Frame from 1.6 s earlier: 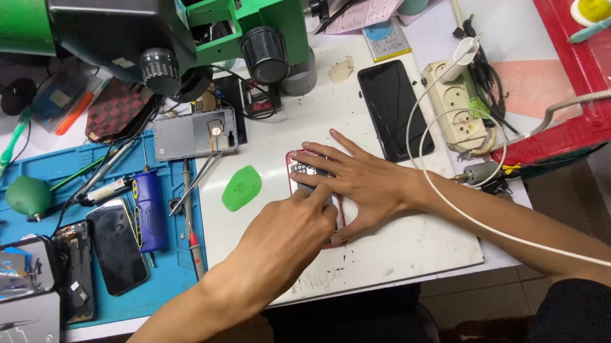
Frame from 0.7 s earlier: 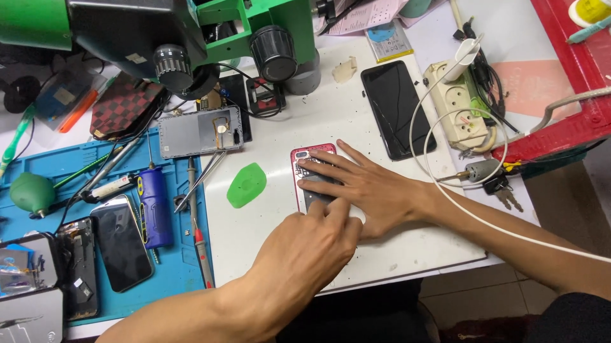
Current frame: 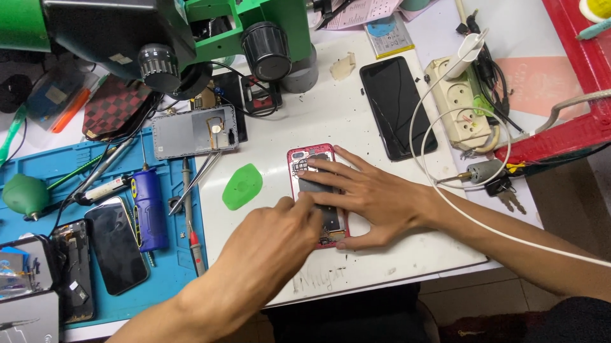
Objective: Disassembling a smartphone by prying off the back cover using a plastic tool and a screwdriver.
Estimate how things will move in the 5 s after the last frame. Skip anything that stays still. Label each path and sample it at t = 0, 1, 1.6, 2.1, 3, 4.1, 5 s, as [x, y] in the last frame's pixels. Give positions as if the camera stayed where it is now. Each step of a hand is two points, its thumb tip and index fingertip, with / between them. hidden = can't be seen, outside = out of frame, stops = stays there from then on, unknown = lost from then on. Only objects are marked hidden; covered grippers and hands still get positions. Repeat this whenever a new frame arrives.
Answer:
silver precision screwdriver: hidden [295, 217] [303, 218] [307, 223] [342, 250] hidden hidden
left hand: [288, 230]/[302, 228] [311, 224]/[313, 213] [312, 222]/[314, 217] [315, 227]/[316, 222] [325, 228]/[325, 240] [329, 237]/[331, 248] [326, 223]/[335, 227]
right hand: [335, 250]/[301, 194] [331, 210]/[328, 204] [337, 214]/[327, 208] [336, 213]/[328, 209] [336, 216]/[329, 209] [340, 216]/[329, 209] [350, 217]/[328, 205]

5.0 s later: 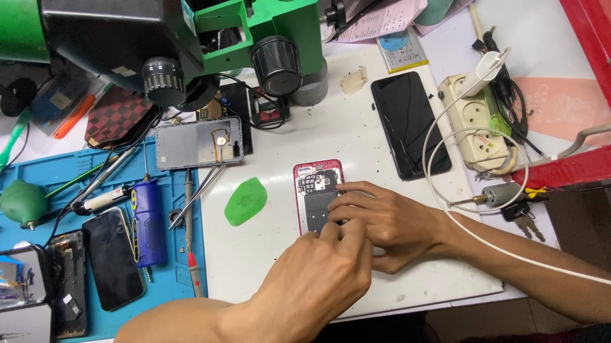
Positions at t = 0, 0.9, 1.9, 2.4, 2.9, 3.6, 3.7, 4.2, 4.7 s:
left hand: [333, 249]/[342, 253] [321, 253]/[325, 269] [315, 257]/[328, 268] [326, 256]/[337, 261] [309, 263]/[331, 261] [326, 259]/[334, 261] [319, 255]/[331, 259] [307, 237]/[314, 243] [306, 235]/[318, 232]
right hand: [358, 242]/[336, 229] [342, 249]/[340, 234] [342, 250]/[341, 234] [347, 248]/[341, 235] [342, 250]/[343, 234] [345, 248]/[340, 233] [342, 248]/[341, 232] [337, 256]/[338, 234] [335, 239]/[340, 228]

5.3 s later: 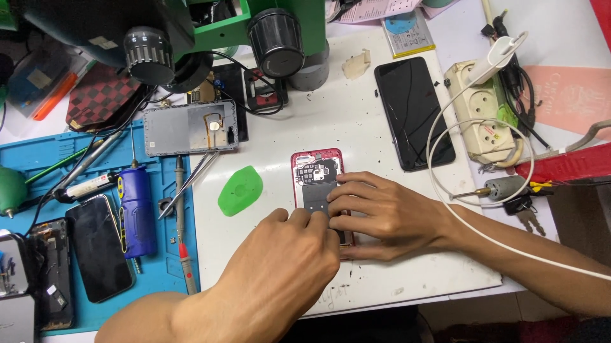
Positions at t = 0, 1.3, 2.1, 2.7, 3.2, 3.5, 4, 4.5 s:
left hand: [307, 251]/[311, 256] [321, 254]/[320, 273] [312, 258]/[313, 276] [304, 260]/[314, 284] [310, 256]/[317, 268] [330, 258]/[333, 260] [301, 262]/[312, 280] [316, 258]/[328, 264]
right hand: [332, 252]/[337, 226] [338, 244]/[337, 228] stops

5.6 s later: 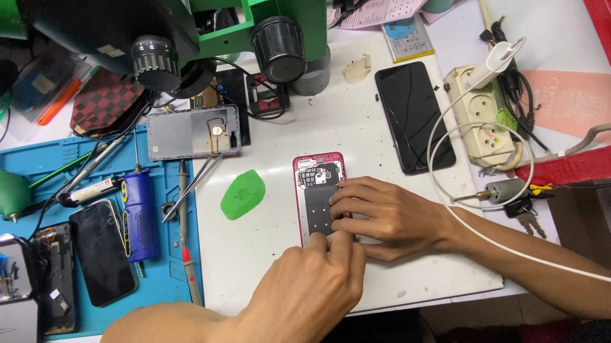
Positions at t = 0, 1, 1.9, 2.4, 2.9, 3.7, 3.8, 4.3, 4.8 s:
left hand: [330, 256]/[334, 270] [343, 256]/[344, 257] [328, 247]/[330, 256] [319, 253]/[328, 259] [322, 257]/[327, 264] [322, 248]/[321, 264] [321, 254]/[327, 263] [323, 256]/[328, 268] [345, 251]/[327, 264]

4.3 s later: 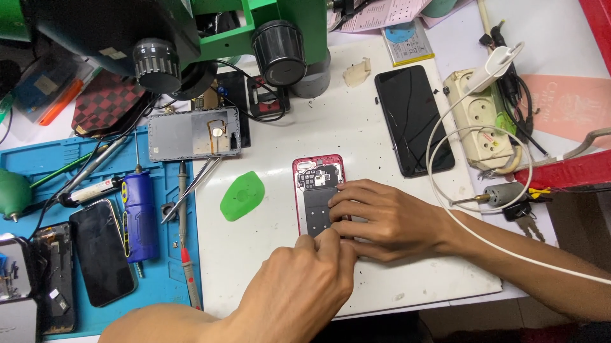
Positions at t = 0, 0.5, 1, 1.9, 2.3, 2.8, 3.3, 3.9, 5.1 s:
left hand: [321, 258]/[326, 270] [343, 254]/[325, 266] [324, 260]/[325, 265] [324, 258]/[324, 268] [322, 253]/[317, 275] [320, 256]/[318, 275] [325, 256]/[326, 270] [329, 250]/[337, 254] [340, 259]/[340, 264]
right hand: [340, 239]/[341, 229] [337, 242]/[340, 229] [340, 242]/[340, 229] [340, 243]/[340, 230] [337, 242]/[337, 229] [336, 242]/[337, 230] [341, 236]/[342, 229] [350, 238]/[342, 225] [347, 269]/[310, 211]

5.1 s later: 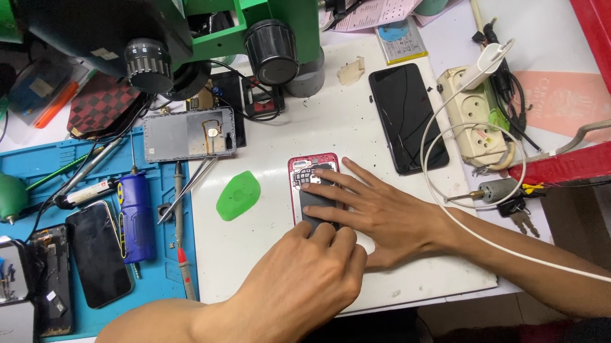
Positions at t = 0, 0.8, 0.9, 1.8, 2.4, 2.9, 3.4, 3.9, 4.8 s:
left hand: [336, 257]/[336, 261] [349, 258]/[350, 257] [351, 258]/[353, 254] [351, 253]/[350, 253] [352, 255]/[351, 253] [351, 253]/[350, 251] [347, 249]/[344, 258] [344, 256]/[340, 272] [361, 254]/[359, 267]
right hand: [343, 266]/[306, 209] [343, 257]/[308, 207] [343, 257]/[309, 209] [343, 255]/[308, 209] [344, 255]/[307, 210] [343, 257]/[308, 212] [347, 254]/[308, 212] [353, 250]/[307, 213] [341, 251]/[307, 213]

